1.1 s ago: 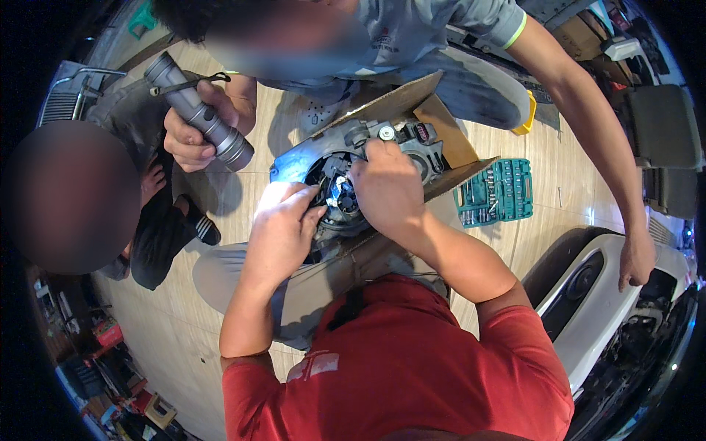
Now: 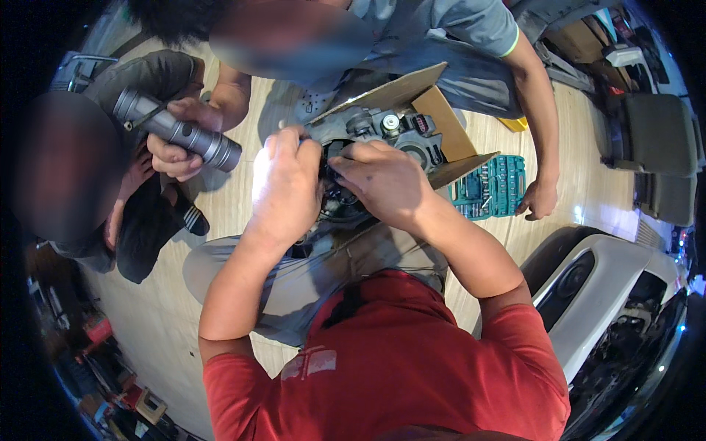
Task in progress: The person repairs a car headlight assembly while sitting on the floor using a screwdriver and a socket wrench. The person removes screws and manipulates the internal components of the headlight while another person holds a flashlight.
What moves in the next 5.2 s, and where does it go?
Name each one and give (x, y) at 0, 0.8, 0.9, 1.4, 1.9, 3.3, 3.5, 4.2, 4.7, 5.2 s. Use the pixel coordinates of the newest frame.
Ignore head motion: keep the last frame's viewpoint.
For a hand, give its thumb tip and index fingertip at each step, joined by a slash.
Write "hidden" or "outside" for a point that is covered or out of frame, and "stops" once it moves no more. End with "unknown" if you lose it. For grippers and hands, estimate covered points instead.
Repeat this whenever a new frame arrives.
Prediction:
left hand: (312, 178)/(314, 150) (306, 173)/(292, 125) (307, 171)/(293, 125) (307, 161)/(297, 129) (305, 165)/(301, 119) (300, 162)/(290, 119) (279, 163)/(271, 153) (271, 161)/(265, 158) (277, 157)/(272, 137) (274, 156)/(274, 130)
right hand: (349, 180)/(339, 165) (345, 186)/(327, 168) (341, 191)/(330, 177) (344, 208)/(333, 196) (375, 177)/(365, 149) (416, 177)/(413, 164) (393, 191)/(391, 180) (358, 212)/(363, 192) stops

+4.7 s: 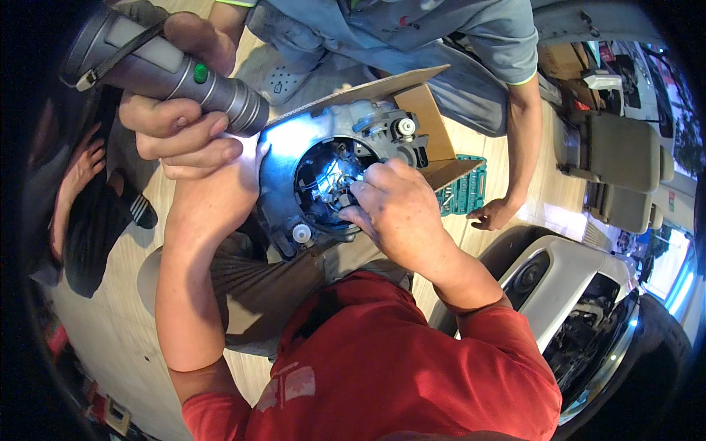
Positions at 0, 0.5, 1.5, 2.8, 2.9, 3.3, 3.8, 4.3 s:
gray car headlight assembly: (339, 179) (337, 179) (339, 177) (347, 178) (346, 179) (341, 175) (325, 157) (330, 169)
left hand: (259, 147)/(253, 121) (257, 146)/(259, 112) (259, 145)/(262, 119) (258, 146)/(260, 132) (260, 147)/(260, 136) (259, 164)/(249, 132) (234, 145)/(256, 133) (202, 123)/(250, 116)
right hand: (352, 218)/(358, 194) (353, 220)/(357, 193) (350, 218)/(362, 202) (403, 183)/(417, 168) (399, 193)/(417, 170) (376, 213)/(390, 168) (371, 204)/(383, 171) (377, 235)/(398, 198)

